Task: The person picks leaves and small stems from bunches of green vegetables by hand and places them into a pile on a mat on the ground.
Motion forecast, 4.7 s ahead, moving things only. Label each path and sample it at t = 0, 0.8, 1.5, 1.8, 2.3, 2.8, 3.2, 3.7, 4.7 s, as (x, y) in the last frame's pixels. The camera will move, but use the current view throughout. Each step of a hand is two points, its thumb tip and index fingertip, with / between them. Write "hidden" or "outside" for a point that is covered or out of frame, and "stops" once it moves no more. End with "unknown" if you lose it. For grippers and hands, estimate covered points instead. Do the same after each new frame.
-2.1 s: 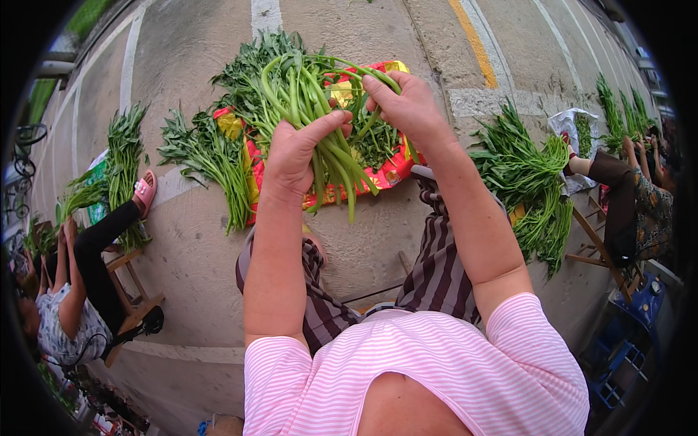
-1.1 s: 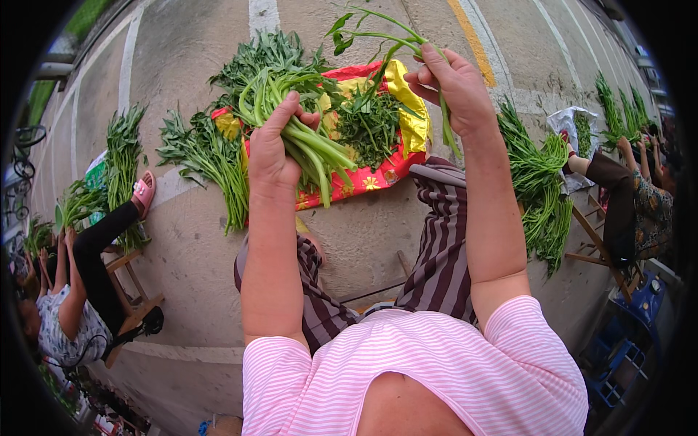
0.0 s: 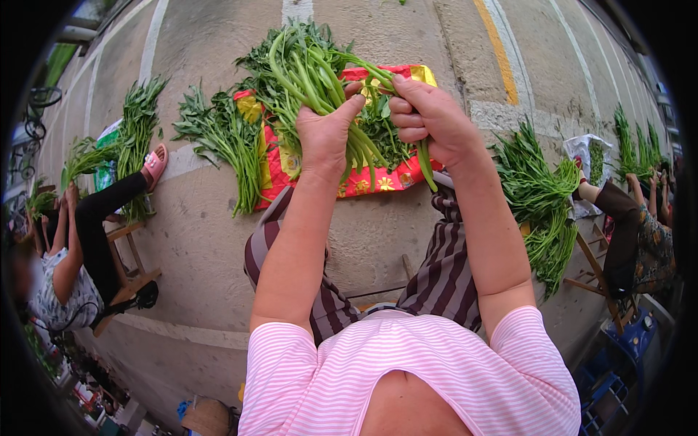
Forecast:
bunch of trimmed green stems: (325, 98) (355, 114) (352, 114) (345, 113) (334, 119) (361, 122) (368, 114) (353, 117) (340, 118)
small bunch of leafy green stems: (395, 87) (435, 70) (440, 70) (441, 71) (449, 70) (455, 75) (422, 82) (398, 90) (483, 69)
left hand: (363, 96)/(346, 82) (384, 122)/(376, 112) (377, 121)/(371, 117) (368, 117)/(364, 115) (347, 107)/(344, 104) (375, 108)/(378, 106) (389, 115)/(386, 104) (382, 108)/(381, 97) (354, 95)/(355, 98)
right hand: (398, 78)/(396, 91) (439, 61)/(430, 71) (447, 59)/(431, 64) (446, 61)/(427, 66) (454, 61)/(436, 64) (446, 66)/(436, 65) (406, 85)/(400, 76) (391, 100)/(387, 87) (483, 74)/(477, 63)

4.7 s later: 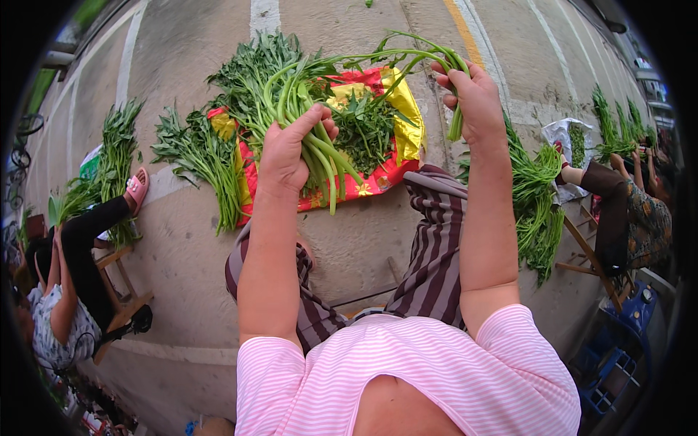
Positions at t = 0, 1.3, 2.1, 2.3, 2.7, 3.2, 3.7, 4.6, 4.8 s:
bunch of trimmed green stems: (305, 131) (311, 128) (312, 126) (318, 128) (322, 127) (310, 133) (293, 135) (294, 121) (292, 120)
small bunch of leafy green stems: (447, 65) (410, 81) (395, 83) (377, 98) (363, 104) (404, 77) (429, 60) (348, 105) (367, 95)
left hand: (317, 107)/(319, 109) (315, 106)/(326, 104) (329, 115)/(326, 104) (338, 121)/(329, 106) (351, 127)/(340, 108) (330, 125)/(325, 119) (291, 101)/(293, 108) (325, 105)/(304, 99) (320, 109)/(302, 105)
right hand: (447, 70)/(441, 60) (412, 74)/(396, 73) (401, 79)/(383, 83) (370, 90)/(358, 96) (341, 116)/(348, 113) (394, 77)/(395, 85) (437, 53)/(423, 59) (354, 91)/(345, 108) (368, 82)/(357, 97)

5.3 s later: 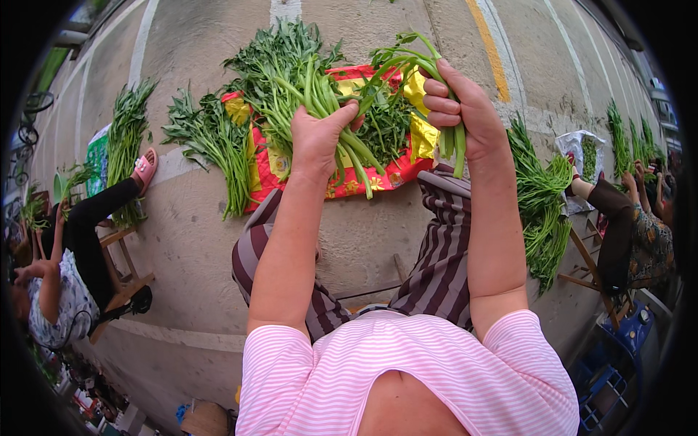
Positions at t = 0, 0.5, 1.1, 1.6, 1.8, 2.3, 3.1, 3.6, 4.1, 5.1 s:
bunch of trimmed green stems: (325, 113) (348, 123) (347, 124) (330, 113) (324, 114) (312, 118) (351, 121) (353, 118) (348, 118) (293, 113)
small bunch of leafy green stems: (434, 74) (444, 71) (448, 72) (450, 70) (450, 75) (449, 79) (443, 87) (402, 92) (413, 92) (445, 95)
left hand: (355, 107)/(343, 98) (376, 124)/(370, 104) (376, 124)/(366, 109) (360, 117)/(348, 108) (352, 115)/(341, 105) (333, 109)/(329, 103) (367, 113)/(365, 105) (375, 117)/(370, 103) (373, 121)/(370, 103) (293, 84)/(289, 77)
right hand: (442, 61)/(428, 71) (448, 58)/(431, 65) (454, 58)/(439, 65) (459, 64)/(446, 75) (460, 71)/(454, 84) (459, 75)/(447, 88) (428, 78)/(427, 86) (379, 99)/(386, 91) (395, 105)/(397, 93) (433, 103)/(432, 99)

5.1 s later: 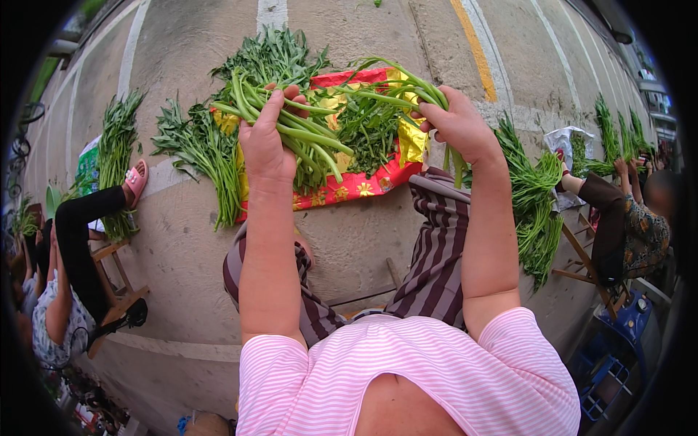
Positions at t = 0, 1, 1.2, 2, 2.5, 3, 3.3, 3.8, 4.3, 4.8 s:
bunch of trimmed green stems: (281, 122) (322, 127) (321, 126) (334, 135) (330, 136) (312, 134) (304, 131) (329, 130) (337, 121) (305, 128)
small bunch of leafy green stems: (432, 98) (419, 75) (401, 80) (450, 63) (449, 63) (448, 75) (455, 73) (439, 86) (399, 102) (424, 87)
left hand: (280, 93)/(277, 86) (352, 117)/(336, 106) (355, 120)/(336, 108) (358, 121)/(353, 115) (356, 125)/(347, 118) (331, 122)/(321, 111) (323, 115)/(313, 107) (334, 106)/(341, 102) (360, 121)/(357, 110) (320, 106)/(320, 106)
right hand: (421, 107)/(419, 103) (424, 73)/(420, 83) (410, 79)/(404, 87) (455, 57)/(451, 65) (455, 58)/(450, 66) (447, 68)/(448, 78) (456, 68)/(455, 76) (424, 81)/(427, 90) (376, 102)/(381, 104) (412, 91)/(406, 93)

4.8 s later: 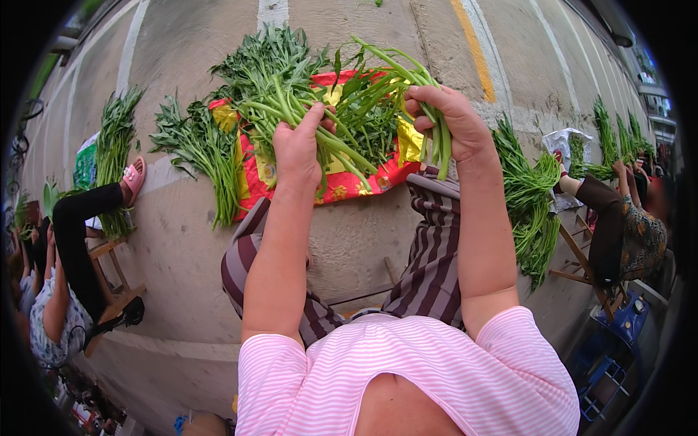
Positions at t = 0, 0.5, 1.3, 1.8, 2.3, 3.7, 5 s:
bunch of trimmed green stems: (305, 126) (314, 129) (328, 134) (337, 137) (332, 134) (309, 133) (337, 136)
small bunch of leafy green stems: (425, 87) (441, 77) (428, 85) (418, 91) (434, 87) (457, 80) (394, 97)
left hand: (321, 104)/(321, 105) (330, 106)/(329, 110) (355, 119)/(347, 121) (369, 130)/(352, 120) (354, 125)/(347, 123) (328, 117)/(327, 116) (364, 113)/(362, 111)
right hand: (413, 91)/(407, 94) (443, 78)/(436, 81) (422, 85)/(411, 88) (417, 89)/(406, 96) (430, 85)/(418, 91) (460, 80)/(446, 82) (384, 94)/(370, 93)

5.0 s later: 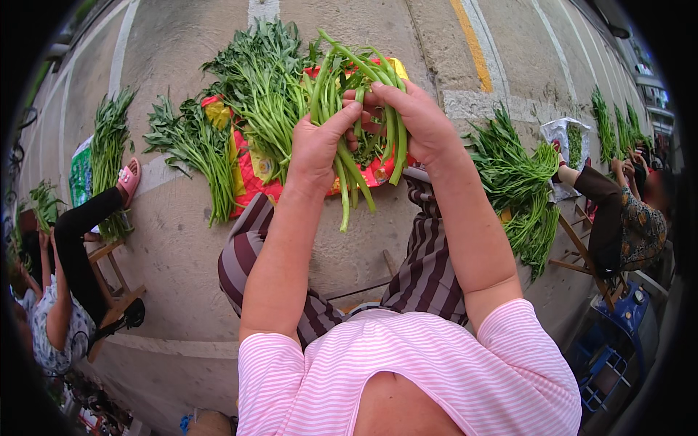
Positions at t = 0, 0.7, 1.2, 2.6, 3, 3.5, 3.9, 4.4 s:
bunch of trimmed green stems: (329, 129) (339, 126) (346, 128) (306, 120) (307, 116) (315, 117) (316, 119) (310, 122)
small bunch of leafy green stems: (388, 87) (392, 82) (389, 83) (430, 72) (407, 76) (386, 95) (383, 95) (384, 106)
left hand: (357, 105)/(356, 102) (373, 116)/(365, 110) (382, 123)/(372, 113) (323, 101)/(334, 96) (321, 100)/(331, 94) (344, 109)/(343, 99) (345, 110)/(341, 98) (337, 104)/(331, 93)
right hand: (377, 84)/(364, 84) (392, 70)/(368, 70) (384, 73)/(367, 74) (418, 68)/(421, 78) (409, 63)/(400, 70) (361, 89)/(364, 102) (356, 97)/(354, 100) (374, 89)/(367, 95)

